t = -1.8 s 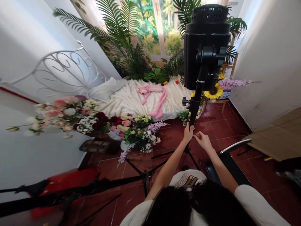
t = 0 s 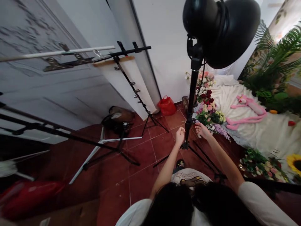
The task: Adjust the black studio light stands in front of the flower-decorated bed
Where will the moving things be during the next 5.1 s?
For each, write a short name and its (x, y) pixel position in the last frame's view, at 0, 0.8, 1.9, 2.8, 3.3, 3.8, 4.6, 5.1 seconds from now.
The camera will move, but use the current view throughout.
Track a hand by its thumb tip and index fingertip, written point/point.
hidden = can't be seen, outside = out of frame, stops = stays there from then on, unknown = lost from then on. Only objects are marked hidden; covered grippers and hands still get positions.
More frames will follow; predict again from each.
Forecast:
black LED studio light on stand: (282, 187) (282, 187) (282, 187) (282, 187) (282, 187) (282, 187) (282, 187) outside
black dome reflector lamp on stand: (197, 60) (197, 59) (196, 61) (196, 49) (199, 47) (199, 49) (211, 113) (211, 113)
left hand: (183, 130)/(185, 132) (189, 126)/(187, 120) (189, 125)/(187, 120) (187, 123)/(188, 120) (188, 123)/(188, 119) (188, 123)/(188, 119) (232, 148)/(232, 150) (281, 186)/(280, 183)
right hand: (198, 122)/(196, 125) (195, 121)/(192, 118) (196, 122)/(193, 119) (188, 106)/(189, 103) (195, 118)/(193, 116) unknown

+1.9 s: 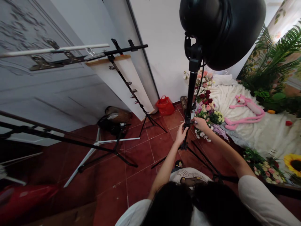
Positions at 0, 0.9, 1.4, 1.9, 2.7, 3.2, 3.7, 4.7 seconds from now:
black LED studio light on stand: (287, 190) (287, 190) (287, 190) (287, 190) (287, 190) outside outside outside
black dome reflector lamp on stand: (195, 62) (195, 50) (199, 47) (199, 50) (211, 117) stops
left hand: (188, 127)/(186, 122) (186, 125)/(186, 121) (186, 125)/(186, 121) (187, 125)/(187, 121) (232, 151)/(231, 153) (281, 190)/(280, 186) (277, 189)/(276, 185) (271, 193)/(273, 184)
right hand: (195, 123)/(192, 121) (186, 109)/(188, 105) (194, 120)/(192, 118) unknown

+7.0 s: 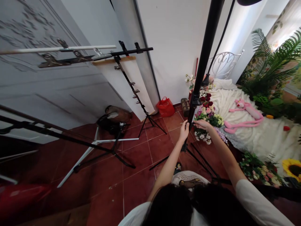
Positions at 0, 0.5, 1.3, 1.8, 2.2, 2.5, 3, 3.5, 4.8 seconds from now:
black LED studio light on stand: (285, 191) (285, 191) (285, 191) (285, 191) (285, 191) (285, 191) (285, 191) outside hidden
black dome reflector lamp on stand: (206, 50) (205, 47) (204, 62) (202, 64) (202, 65) (202, 66) (205, 113) stops
left hand: (188, 123)/(189, 120) (188, 122)/(189, 120) (181, 124)/(187, 122) (183, 125)/(187, 124) (182, 133)/(185, 130) (187, 135)/(187, 134) (241, 158)/(244, 162) (276, 182)/(274, 188) (274, 190)/(275, 187)
right hand: (192, 121)/(194, 124) (195, 120)/(193, 115) (186, 125)/(188, 117) (193, 123)/(193, 120) (192, 120)/(194, 118) (196, 125)/(197, 123) (258, 179)/(251, 174) (275, 199)/(261, 192) outside

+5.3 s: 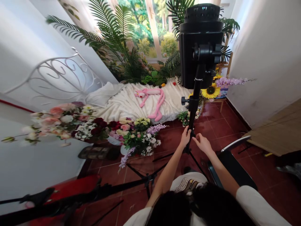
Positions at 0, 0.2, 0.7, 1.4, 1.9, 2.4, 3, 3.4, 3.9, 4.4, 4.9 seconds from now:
black LED studio light on stand: (201, 68) (202, 67) (186, 135) stops
black dome reflector lamp on stand: (28, 215) (28, 215) (28, 215) (28, 215) (28, 215) hidden hidden hidden hidden hidden (56, 203)
left hand: (191, 130)/(190, 126) (191, 130)/(190, 126) (186, 130)/(187, 127) (112, 176)/(118, 169) (87, 212)/(92, 206) (96, 199)/(87, 199) (96, 200)/(85, 201) (89, 203)/(86, 197) (90, 200)/(89, 194) (89, 201)/(88, 194) (132, 179)/(132, 177)
right hand: (194, 138)/(196, 138) (195, 134)/(195, 139) (193, 139)/(191, 138) (133, 166)/(130, 170) (94, 181)/(99, 184) (97, 186)/(92, 184) (81, 210)/(81, 200) outside (79, 189)/(78, 186) (93, 178)/(91, 172) (142, 158)/(144, 157)

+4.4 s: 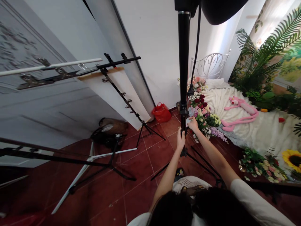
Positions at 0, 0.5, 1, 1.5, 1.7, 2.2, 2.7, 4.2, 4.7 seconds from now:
black LED studio light on stand: (282, 188) (282, 188) (282, 188) outside outside outside outside (280, 189) (280, 189)
black dome reflector lamp on stand: (184, 38) (240, 136) stops
left hand: (183, 131)/(183, 127) (193, 145)/(191, 144) (253, 165)/(254, 168) (286, 189)/(284, 190) (285, 188)/(281, 188) (286, 188)/(284, 189) (275, 194)/(278, 184) (254, 172)/(256, 169) (193, 138)/(194, 141)
right hand: (188, 123)/(190, 120) (210, 144)/(209, 144) (265, 192)/(255, 188) (278, 197)/(273, 198) (273, 196)/(271, 202) outside (287, 183)/outside (251, 186)/(255, 186) (208, 141)/(208, 141)

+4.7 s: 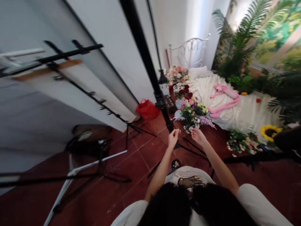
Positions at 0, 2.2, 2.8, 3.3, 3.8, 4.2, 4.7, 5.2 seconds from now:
black LED studio light on stand: (289, 144) (289, 144) (289, 144) (289, 144) (289, 144) (289, 144) (282, 137) (282, 138)
black dome reflector lamp on stand: (141, 44) (154, 56) (153, 55) (149, 55) (172, 113) stops
left hand: (178, 130)/(180, 132) (170, 127)/(166, 121) (170, 126)/(168, 121) (171, 125)/(168, 121) (182, 135)/(179, 133) (235, 149)/(236, 148) (255, 160)/(256, 159) (255, 161)/(256, 159)
right hand: (194, 129)/(193, 130) (161, 123)/(163, 121) (172, 120)/(173, 120) (170, 116)/(172, 115) (194, 128)/(192, 129) (238, 160)/(235, 159) (253, 167)/(249, 167) (250, 166)/(249, 167)

